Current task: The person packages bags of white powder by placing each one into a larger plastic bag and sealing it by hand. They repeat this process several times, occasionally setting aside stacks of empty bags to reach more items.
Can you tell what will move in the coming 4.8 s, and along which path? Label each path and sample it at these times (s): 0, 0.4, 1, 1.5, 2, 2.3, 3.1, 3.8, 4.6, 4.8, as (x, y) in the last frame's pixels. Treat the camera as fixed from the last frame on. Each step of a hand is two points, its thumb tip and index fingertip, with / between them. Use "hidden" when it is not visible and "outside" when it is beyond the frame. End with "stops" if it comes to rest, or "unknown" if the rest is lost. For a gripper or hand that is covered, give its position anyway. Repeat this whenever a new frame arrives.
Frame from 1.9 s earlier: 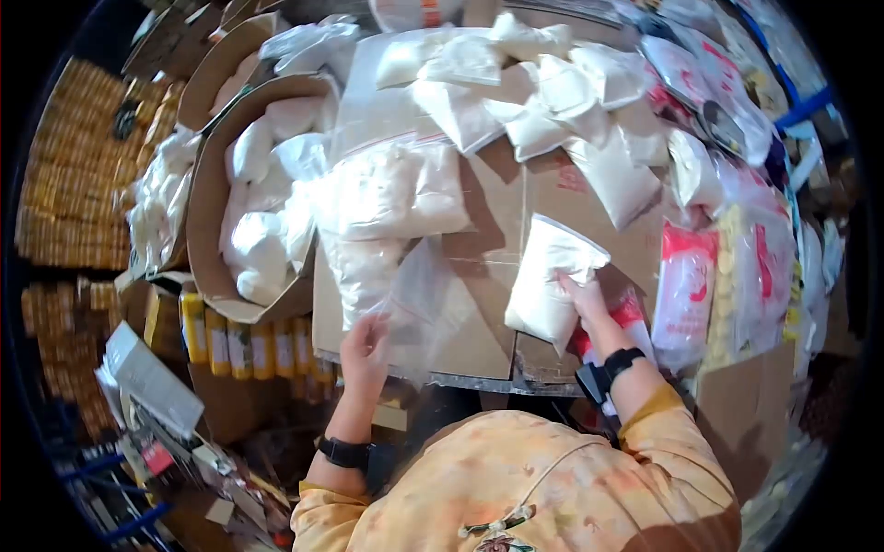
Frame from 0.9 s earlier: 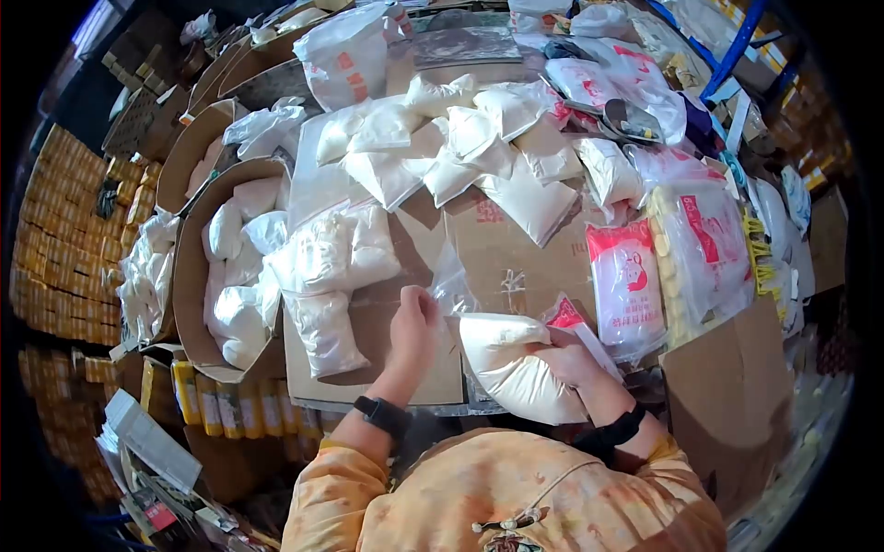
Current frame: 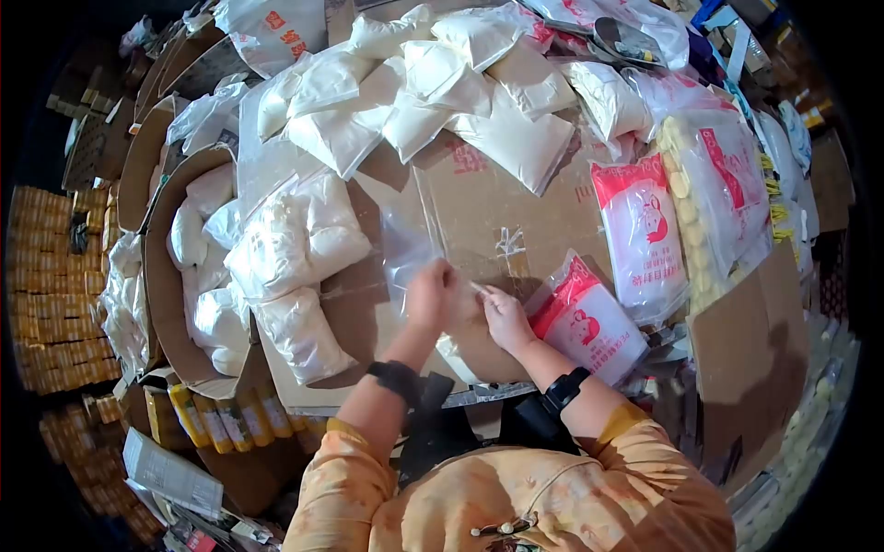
bag of white powder: (474, 338) (481, 350) (485, 341) (439, 323) (458, 317) (458, 323) (482, 412) (472, 355) (481, 325) (486, 327)
clear zip bag: (413, 258) (466, 258) (475, 278) (434, 276) (465, 268) (451, 275) (466, 386) (471, 352) (480, 329) (485, 331)
left hand: (453, 275)/(448, 278) (483, 323)/(482, 312) (443, 320)/(435, 316) (402, 323)/(397, 319) (419, 310)/(420, 297) (422, 336)/(423, 327) (455, 422)/(459, 404) (412, 359)/(423, 374) (474, 378)/(482, 369) (483, 385)/(492, 374)
right hand: (482, 297)/(477, 292) (482, 303)/(481, 308) (503, 317)/(505, 304) (476, 296)/(476, 290) (477, 315)/(482, 301) (495, 308)/(490, 300) (507, 377)/(499, 376) (522, 345)/(525, 365) (510, 356)/(510, 352) (514, 361)/(514, 356)

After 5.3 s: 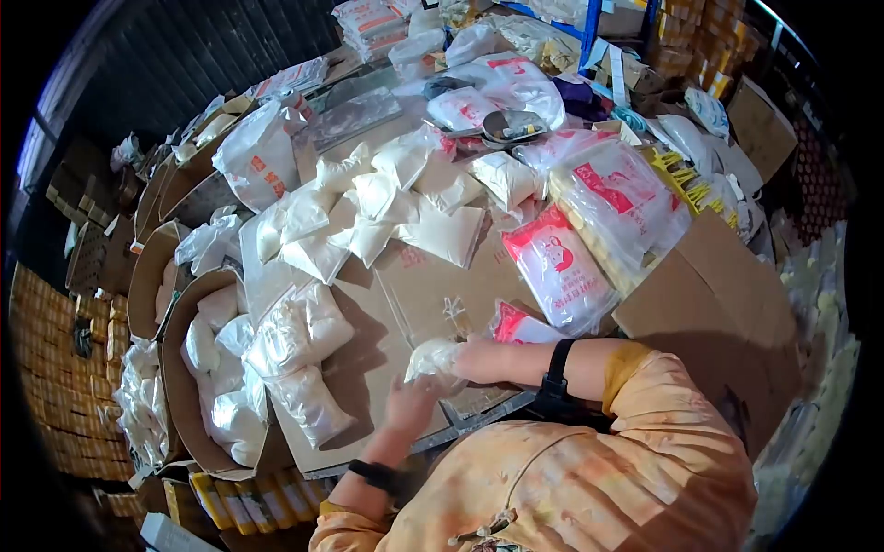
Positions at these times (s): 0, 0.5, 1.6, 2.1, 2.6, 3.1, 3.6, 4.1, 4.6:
bag of white powder: (435, 363) (434, 383) (430, 386) (429, 381) (430, 387) (427, 382) (438, 380) (426, 381) (424, 378)
clear zip bag: (435, 366) (434, 383) (431, 388) (430, 384) (430, 388) (428, 385) (438, 380) (426, 383) (424, 378)
left hand: (427, 397)/(436, 388) (412, 402)/(412, 396) (410, 403)/(403, 396) (402, 400)/(398, 396) (417, 414)/(413, 407) (392, 398)/(390, 396) (421, 402)/(419, 374) (402, 408)/(404, 397) (394, 397)/(395, 392)
right hand: (464, 372)/(468, 372) (460, 367)/(464, 365) (431, 357)/(437, 354) (446, 364)/(444, 354) (446, 389)/(448, 386) (461, 368)/(460, 364) (462, 377)/(445, 355) (458, 363)/(450, 361) (456, 356)/(446, 355)

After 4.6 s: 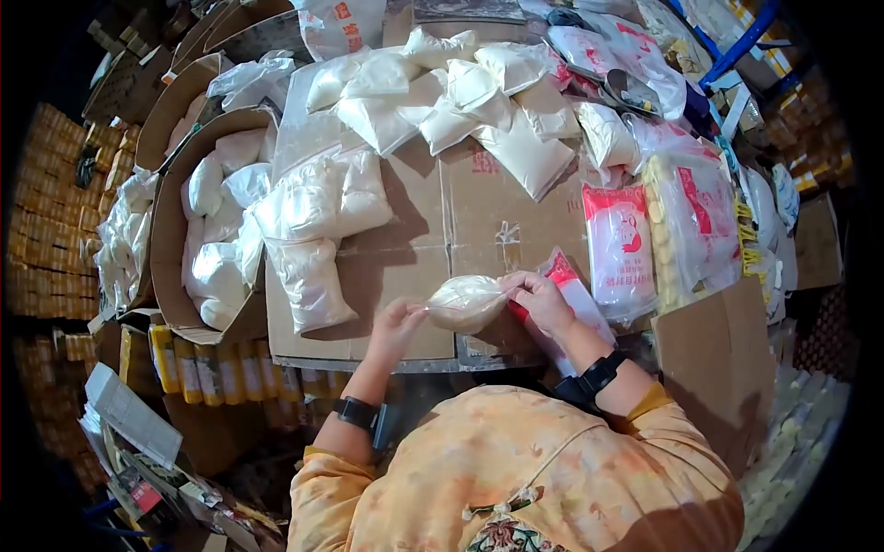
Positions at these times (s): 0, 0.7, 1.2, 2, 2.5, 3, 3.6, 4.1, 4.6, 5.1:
bag of white powder: (467, 304) (469, 302) (470, 300) (459, 306) (469, 299) (462, 319) (462, 309) (470, 307) (356, 276) (362, 278)
clear zip bag: (467, 304) (469, 297) (469, 296) (457, 306) (469, 295) (462, 318) (463, 308) (471, 307) (356, 273) (362, 275)
left hand: (424, 312)/(426, 306) (420, 303)/(425, 302) (414, 300)/(417, 303) (419, 301)/(418, 305) (416, 297)/(414, 298) (492, 307)/(488, 304) (405, 334)/(405, 326) (432, 333)/(426, 296) (313, 303)/(303, 285) (313, 349)/(323, 355)
right hand: (511, 292)/(502, 287) (512, 273)/(506, 275) (508, 269)/(505, 269) (434, 299)/(437, 295) (523, 265)/(524, 262) (515, 297)/(510, 290) (497, 300)/(494, 296) (472, 329)/(459, 291) (378, 256)/(379, 257) outside

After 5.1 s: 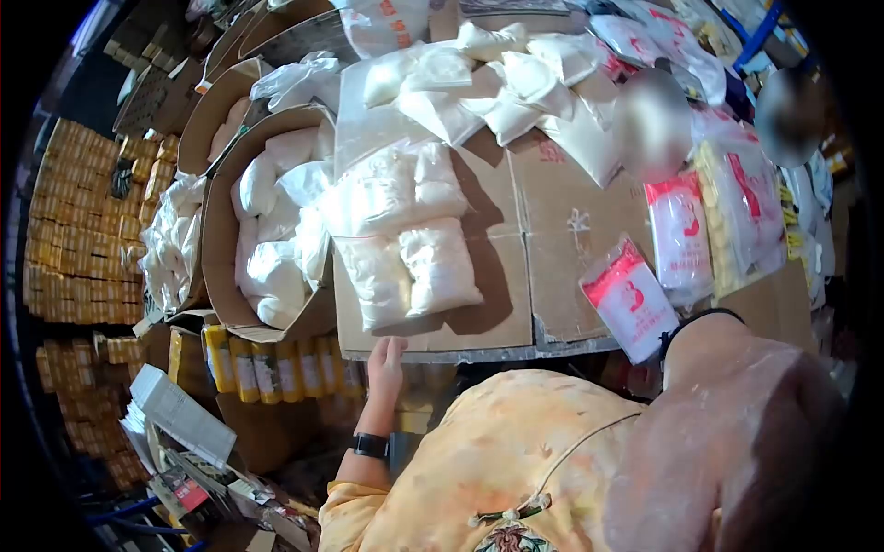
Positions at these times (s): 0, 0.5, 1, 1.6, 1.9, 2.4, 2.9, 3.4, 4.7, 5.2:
small red-printed plastic packet: (631, 299) (631, 299) (631, 299) (631, 299) (631, 299) (622, 294) (612, 280) (597, 276) (604, 273) (618, 275)
left hand: (394, 340)/(404, 346) (510, 310)/(516, 318) (513, 316)/(517, 319) (504, 320)/(507, 325) (502, 328)/(505, 331) (489, 346)/(491, 350) (502, 341)/(504, 342) (499, 349)/(502, 349) (506, 350)/(506, 351) (507, 344)/(508, 344)

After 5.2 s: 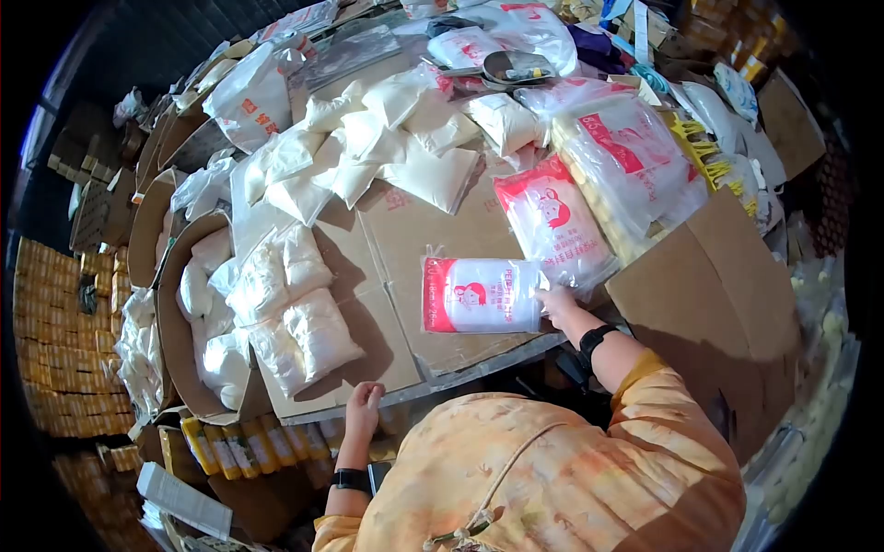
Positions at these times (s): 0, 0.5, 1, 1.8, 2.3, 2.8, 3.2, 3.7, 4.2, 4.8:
small red-printed plastic packet: (481, 295) (488, 296) (481, 296) (467, 311) stops
stack of clear zip bags: (497, 295) (527, 300) (513, 302) (559, 237) (434, 329) (422, 331) (390, 311) (415, 333) (412, 310) (409, 330)
left hand: (378, 389)/(382, 389) (384, 378)/(387, 379) (385, 379)/(388, 379) (390, 367)/(393, 362) (389, 347)/(391, 330) (371, 355)/(395, 336) (354, 344)/(366, 320) (388, 324)/(405, 304) (450, 356)/(401, 302) (415, 342)/(412, 323)
right hand: (530, 290)/(533, 288) (573, 289)/(577, 288) (541, 309)/(537, 308) (620, 226)/(614, 212) (497, 290)/(447, 306) (467, 299)/(464, 289) (458, 307)/(449, 290) (425, 309)/(399, 319) (434, 299)/(408, 309) (425, 320)/(412, 325)

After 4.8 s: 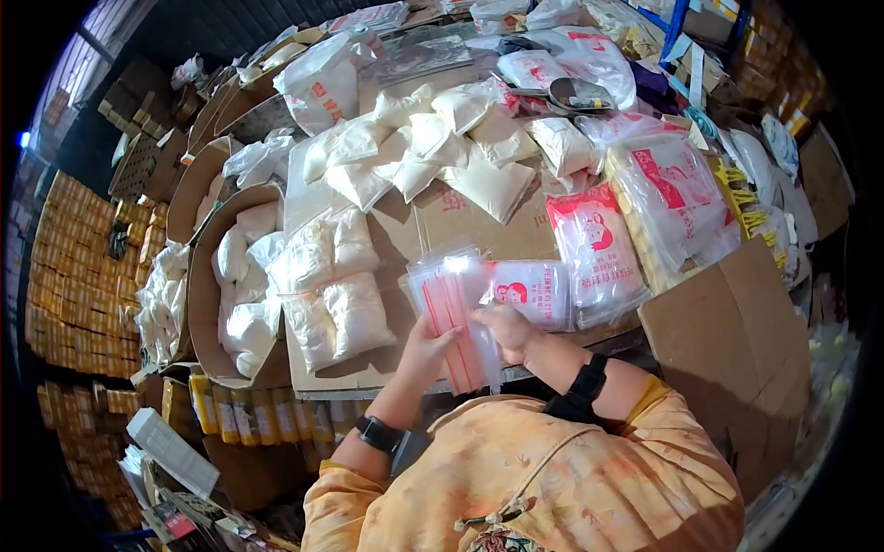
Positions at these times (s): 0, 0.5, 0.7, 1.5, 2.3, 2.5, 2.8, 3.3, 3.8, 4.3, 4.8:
stack of clear zip bags: (454, 317) (446, 313) (437, 323) (458, 333) (439, 319) (437, 316) (429, 291) (463, 304) (699, 216) (704, 284) (707, 278)
left hand: (459, 329)/(459, 311) (394, 328)/(396, 303) (386, 325)/(389, 293) (404, 290)/(439, 289) (425, 319)/(430, 300) (407, 310)/(410, 295) (410, 295)/(413, 283) (463, 307)/(464, 306) (489, 308)/(498, 313) (434, 317)/(443, 323) (424, 333)/(431, 338)
right hand: (471, 311)/(457, 314) (504, 281)/(495, 284) (498, 286)/(489, 285) (475, 277)/(461, 270) (526, 282)/(526, 285) (542, 277)/(535, 280) (492, 324)/(488, 265) (498, 322)/(489, 291) (707, 257)/(718, 229) (713, 314)/(707, 300) (703, 279)/(696, 264)

